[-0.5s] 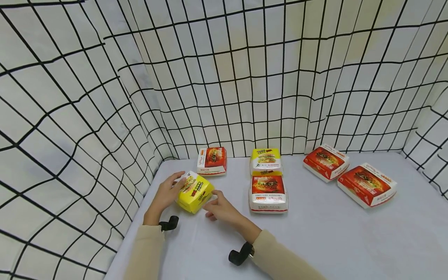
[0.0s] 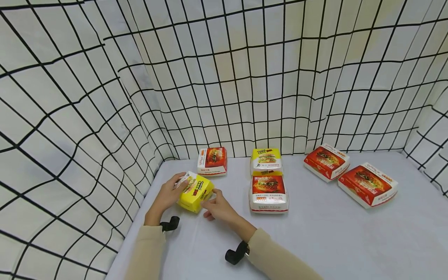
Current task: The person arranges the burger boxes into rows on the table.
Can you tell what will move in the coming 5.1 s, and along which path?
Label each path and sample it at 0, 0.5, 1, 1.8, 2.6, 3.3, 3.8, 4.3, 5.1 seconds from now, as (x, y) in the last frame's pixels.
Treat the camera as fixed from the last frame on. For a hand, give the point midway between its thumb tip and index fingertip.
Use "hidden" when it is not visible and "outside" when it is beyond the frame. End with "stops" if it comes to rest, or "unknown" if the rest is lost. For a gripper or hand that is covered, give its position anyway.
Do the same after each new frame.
yellow burger box: (194, 192) (195, 192) (196, 192) (199, 193) (201, 195) (205, 195) stops
left hand: (180, 176) (180, 177) (181, 177) (185, 181) (184, 179) (187, 183) (189, 186) stops
right hand: (199, 195) (199, 196) (200, 196) (204, 195) (209, 199) (211, 199) (213, 195) stops

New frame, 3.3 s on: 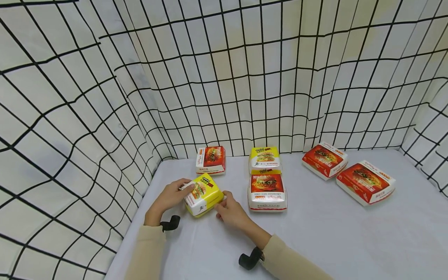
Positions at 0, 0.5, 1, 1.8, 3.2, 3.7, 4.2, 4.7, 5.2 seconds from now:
yellow burger box: (203, 194) (204, 195) (205, 195) (206, 196) (210, 193) (213, 192) (215, 192) stops
left hand: (186, 183) (188, 186) (188, 188) (187, 187) (193, 185) (195, 183) (197, 183) (198, 184) (200, 185)
right hand: (210, 198) (211, 195) (212, 195) (214, 195) (212, 190) stops

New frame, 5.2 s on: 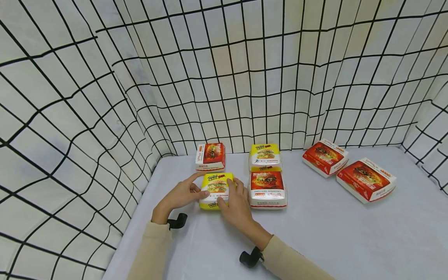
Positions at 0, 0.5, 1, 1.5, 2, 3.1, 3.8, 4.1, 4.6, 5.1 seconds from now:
left hand: (200, 182) (200, 182) (200, 183) (198, 182) (190, 178) (187, 154) (190, 153) stops
right hand: (214, 188) (215, 188) (214, 188) (214, 188) (214, 182) (207, 160) stops

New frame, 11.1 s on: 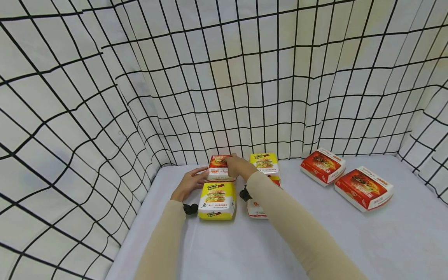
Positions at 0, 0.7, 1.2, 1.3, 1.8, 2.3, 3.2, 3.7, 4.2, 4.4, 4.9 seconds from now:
left hand: (200, 168) (201, 168) (201, 168) (201, 168) (201, 168) (195, 166) (187, 151) (226, 168) (266, 172) (278, 171) (306, 171)
right hand: (219, 167) (220, 166) (219, 166) (219, 166) (219, 165) (218, 157) (254, 157) (291, 169) (326, 167) (343, 164) (364, 164)

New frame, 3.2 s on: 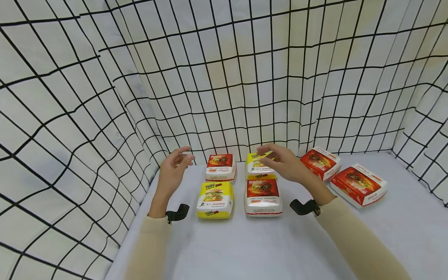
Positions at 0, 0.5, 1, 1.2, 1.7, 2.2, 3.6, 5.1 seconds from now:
left hand: (184, 152) (223, 167) (262, 170) (273, 169) (301, 169) (323, 179) (353, 194) (347, 198)
right hand: (250, 156) (286, 168) (321, 164) (337, 161) (358, 161) (366, 166) (366, 173) (364, 178)

